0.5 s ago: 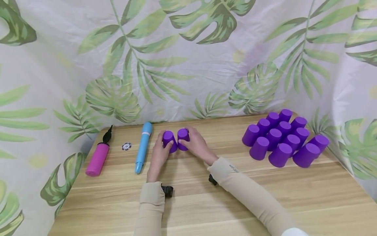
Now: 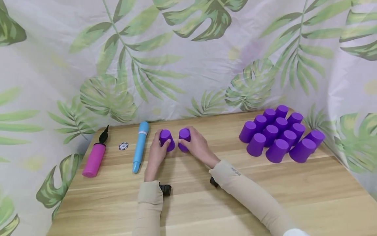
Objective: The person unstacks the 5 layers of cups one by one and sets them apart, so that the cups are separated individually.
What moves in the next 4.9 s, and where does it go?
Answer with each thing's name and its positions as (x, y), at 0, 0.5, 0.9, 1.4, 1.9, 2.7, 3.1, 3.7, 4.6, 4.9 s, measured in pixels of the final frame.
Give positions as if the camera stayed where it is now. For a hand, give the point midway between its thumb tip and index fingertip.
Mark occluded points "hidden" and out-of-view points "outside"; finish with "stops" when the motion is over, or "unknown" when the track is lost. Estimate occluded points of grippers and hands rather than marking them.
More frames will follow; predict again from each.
purple plastic cup: (184, 140) (210, 145) (257, 152) (297, 162) stops
purple plastic cup: (167, 140) (167, 140) (167, 139) (168, 139) (167, 139) (167, 139) (167, 139) (172, 134) (258, 163) (265, 165)
left hand: (159, 134) (159, 133) (160, 133) (160, 133) (160, 133) (160, 133) (160, 133) (166, 129) (251, 157) (259, 159)
right hand: (176, 134) (202, 140) (249, 146) (289, 154) stops

